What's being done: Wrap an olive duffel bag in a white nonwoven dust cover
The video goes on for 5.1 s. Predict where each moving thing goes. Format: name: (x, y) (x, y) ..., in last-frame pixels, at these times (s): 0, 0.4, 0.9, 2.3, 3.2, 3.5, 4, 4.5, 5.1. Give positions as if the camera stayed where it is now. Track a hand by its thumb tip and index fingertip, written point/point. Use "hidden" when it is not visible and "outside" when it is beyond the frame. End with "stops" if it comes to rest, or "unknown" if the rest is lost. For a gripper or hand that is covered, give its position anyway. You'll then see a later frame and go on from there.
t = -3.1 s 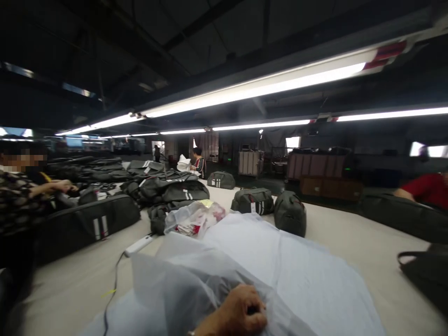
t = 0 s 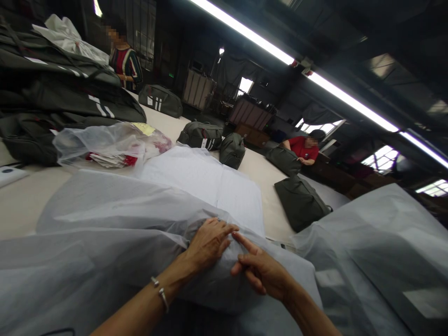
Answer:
white nonwoven dust cover around duffel bag: (168, 252) (168, 251) (171, 248) (177, 242) (176, 243) (173, 262) (120, 262) (128, 243) (120, 233)
left hand: (228, 241)/(237, 231) (229, 242)/(238, 240) (229, 243)/(237, 247) (228, 242)/(238, 246) (227, 233)/(237, 219) (161, 265)/(177, 233) (17, 232)/(23, 236) (47, 204)/(58, 192) (12, 193)/(81, 196)
right hand: (239, 255)/(234, 234) (239, 256)/(231, 235) (245, 255)/(235, 232) (249, 213)/(250, 193) (259, 215)/(256, 206) (220, 270)/(220, 247) (161, 234)/(161, 235) (179, 232)/(178, 233) (129, 250)/(138, 239)

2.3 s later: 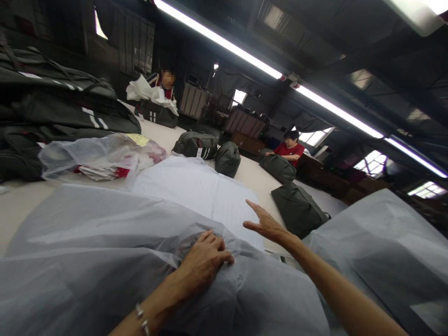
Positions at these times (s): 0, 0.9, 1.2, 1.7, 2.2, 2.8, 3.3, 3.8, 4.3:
white nonwoven dust cover around duffel bag: (168, 261) (166, 263) (161, 287) (98, 291) (110, 267) (102, 256) (102, 260) (111, 251) (121, 251)
left hand: (224, 259)/(234, 263) (222, 249)/(232, 232) (147, 291)/(165, 253) outside (19, 227)/(35, 211) outside/(63, 215) (52, 227)/(51, 238) outside/(47, 211) (66, 206)/(70, 220)
right hand: (245, 225)/(245, 203) (254, 227)/(252, 217) (214, 293)/(213, 266) (148, 255)/(148, 255) (168, 251)/(168, 252) (111, 275)/(123, 262) (129, 239)/(137, 242) (144, 229)/(152, 239) (146, 227)/(157, 235)

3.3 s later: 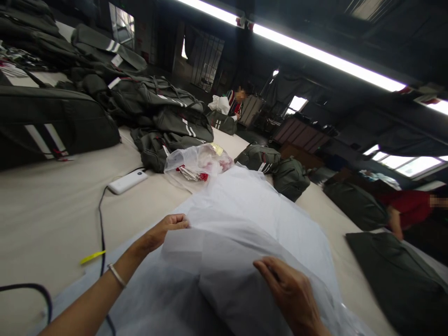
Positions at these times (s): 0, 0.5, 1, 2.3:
white nonwoven dust cover around duffel bag: (231, 271) (237, 265) (241, 267) (281, 307)
left hand: (192, 222)/(186, 228) (182, 237)/(185, 206) (199, 207)/(194, 216) (270, 275)/(273, 265)
right hand: (258, 264)/(256, 265) (258, 253)/(260, 264) (264, 254)/(267, 263) (306, 322)/(307, 306)

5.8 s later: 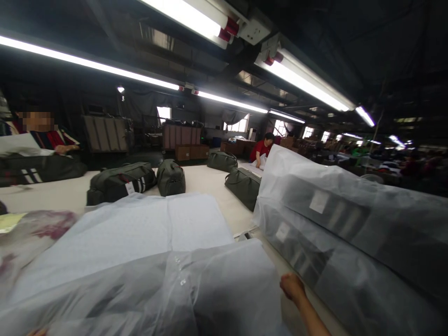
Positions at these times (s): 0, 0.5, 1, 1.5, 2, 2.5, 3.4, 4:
white nonwoven dust cover around duffel bag: (155, 313) outside outside outside outside outside outside outside

